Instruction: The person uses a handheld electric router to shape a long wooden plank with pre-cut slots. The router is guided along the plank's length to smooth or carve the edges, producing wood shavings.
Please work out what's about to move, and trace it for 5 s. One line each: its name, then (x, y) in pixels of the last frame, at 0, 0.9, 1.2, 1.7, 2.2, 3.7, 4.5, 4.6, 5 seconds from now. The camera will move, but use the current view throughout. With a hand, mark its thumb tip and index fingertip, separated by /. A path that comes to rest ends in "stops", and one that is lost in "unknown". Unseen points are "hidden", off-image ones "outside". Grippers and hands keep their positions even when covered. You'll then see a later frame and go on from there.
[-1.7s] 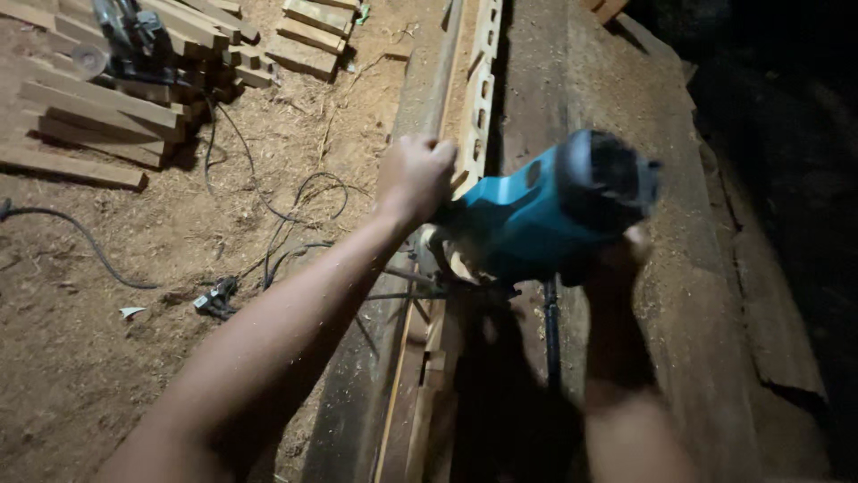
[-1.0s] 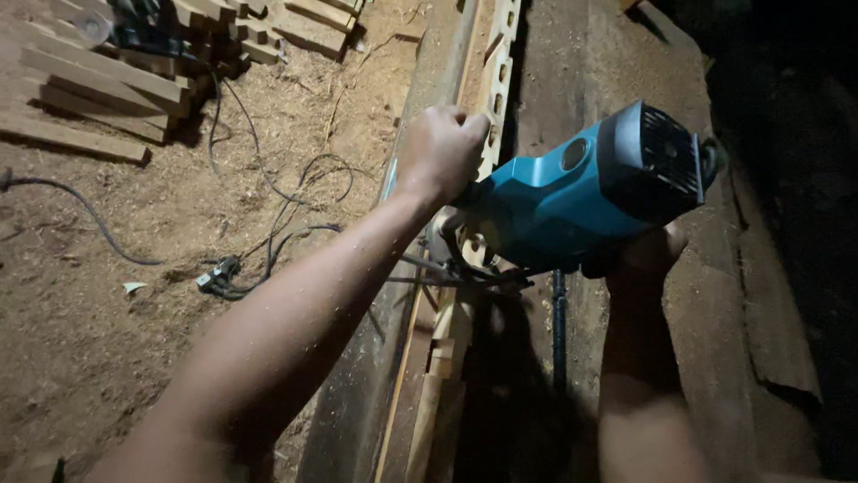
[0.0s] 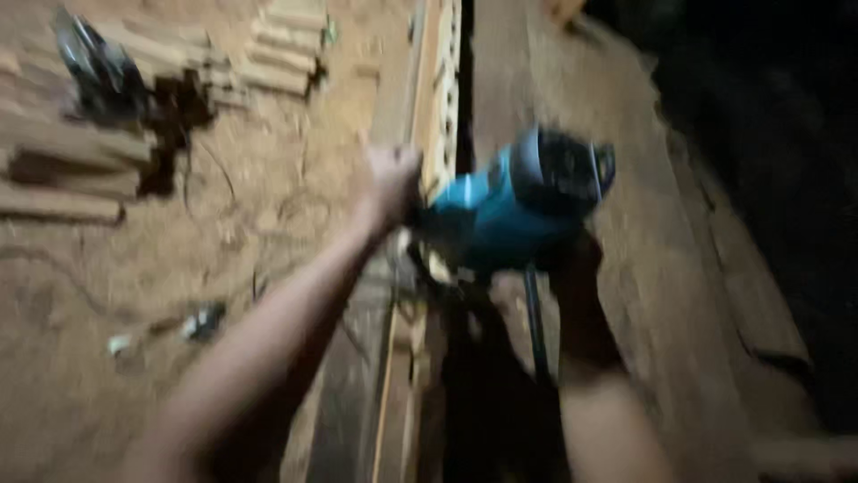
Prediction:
blue electric router: (507, 215) (506, 206) (492, 220) (495, 206) (490, 232) (488, 230) (497, 215) stops
left hand: (411, 154)/(413, 171) (412, 152)/(416, 175) (414, 159)/(413, 183) (409, 162)/(412, 182) (409, 171)/(408, 188) (409, 166)/(412, 190) (411, 157)/(415, 182) stops
right hand: (575, 210)/(568, 224) (573, 221)/(561, 233) (553, 228)/(545, 241) (565, 226)/(548, 241) (556, 230)/(546, 245) (544, 232)/(537, 242) (562, 227)/(549, 242) stops

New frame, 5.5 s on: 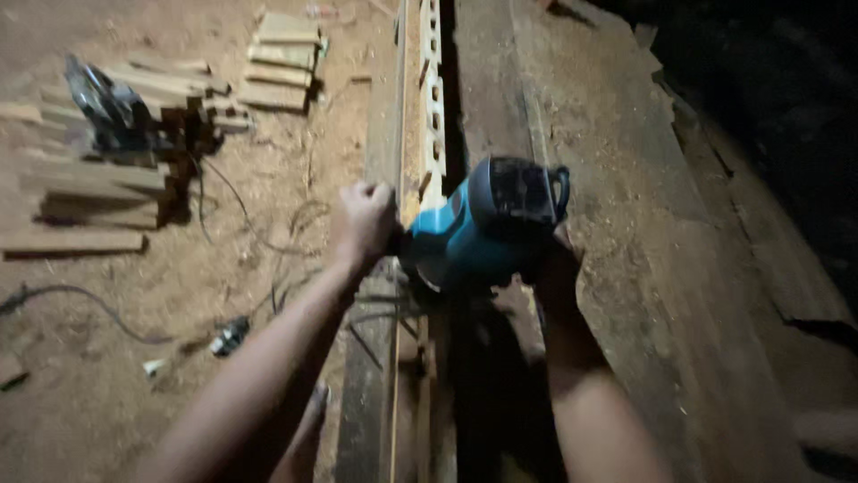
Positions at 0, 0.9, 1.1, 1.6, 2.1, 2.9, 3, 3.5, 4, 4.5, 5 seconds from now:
blue electric router: (479, 233) (480, 228) (481, 232) (490, 218) (487, 218) (485, 230) (481, 229) (491, 225) (490, 224) (479, 237) (490, 227)
left hand: (384, 194)/(385, 210) (382, 179)/(390, 204) (382, 185)/(390, 208) (386, 172)/(393, 197) (385, 172)/(394, 197) (390, 187)/(389, 207) (386, 187)/(389, 207) (376, 181)/(384, 207) (376, 181)/(385, 208) (376, 202)/(376, 218) (370, 183)/(371, 197)
right hand: (549, 235)/(533, 242) (537, 237)/(536, 249) (529, 244)/(535, 249) (564, 220)/(549, 234) (559, 220)/(546, 230) (533, 234)/(534, 243) (542, 231)/(536, 240) (576, 239)/(558, 230) (563, 231)/(550, 230) (560, 239)/(544, 227) (570, 224)/(547, 220)

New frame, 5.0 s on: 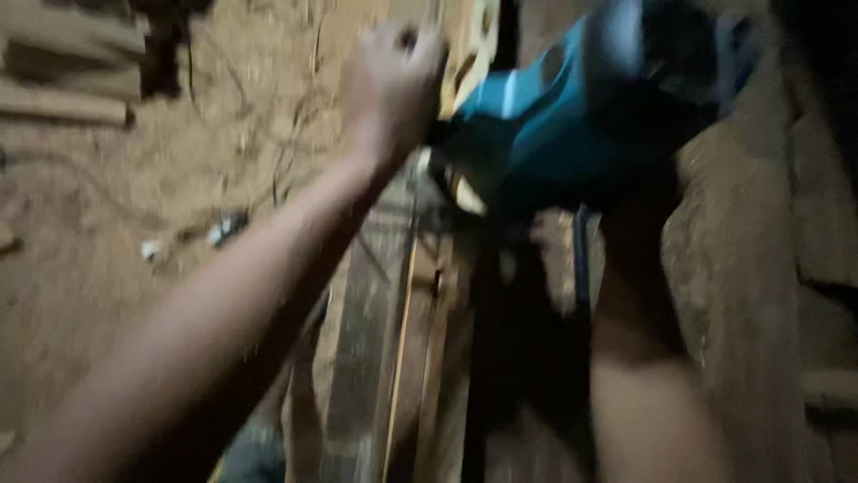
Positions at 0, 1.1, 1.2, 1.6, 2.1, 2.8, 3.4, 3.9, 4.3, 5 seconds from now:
blue electric router: (576, 118) (577, 93) (576, 94) (580, 90) (567, 104) (561, 106) (558, 111) (569, 97) (566, 98) (560, 119)
left hand: (428, 21)/(425, 48) (445, 4)/(430, 40) (446, 10)/(432, 35) (448, 11)/(438, 26) (442, 16)/(432, 20) (442, 17)/(432, 37) (447, 22)/(437, 37) (468, 1)/(448, 29) (457, 10)/(454, 39) (460, 28)/(448, 54)
right hand: (677, 130)/(646, 120) (657, 128)/(654, 103) (665, 125)/(657, 99) (675, 124)/(659, 106) (653, 129)/(627, 121) (640, 123)/(618, 125) (642, 122)/(620, 127) (683, 102)/(647, 118) (681, 102)/(640, 110) (671, 124)/(629, 139)

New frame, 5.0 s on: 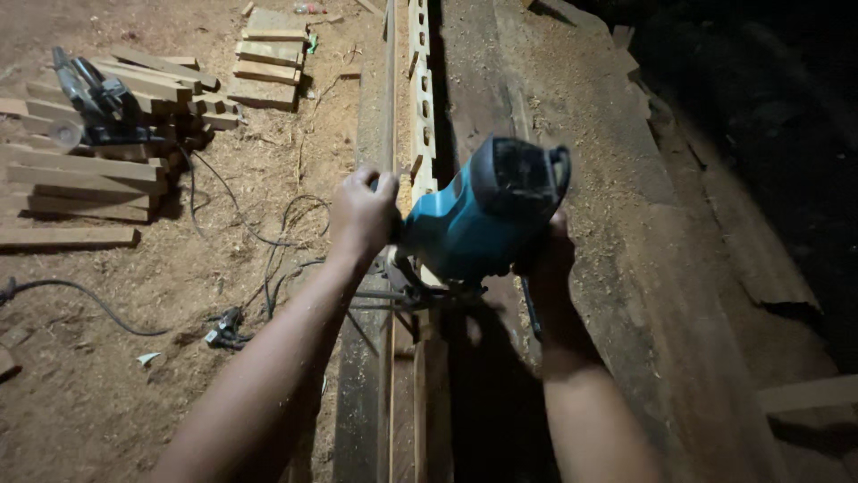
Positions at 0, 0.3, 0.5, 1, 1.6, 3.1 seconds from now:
blue electric router: (473, 220) (461, 227) (459, 222) (463, 225) (458, 258) (457, 247)
left hand: (388, 173)/(384, 188) (383, 175)/(387, 194) (377, 181)/(385, 197) (379, 187)/(382, 202) (382, 208)/(376, 214) (383, 228)/(376, 200)
right hand: (556, 213)/(532, 227) (550, 209)/(531, 224) (554, 206)/(535, 221) (542, 212)/(522, 225) (544, 214)/(519, 224) (513, 221)/(509, 216)

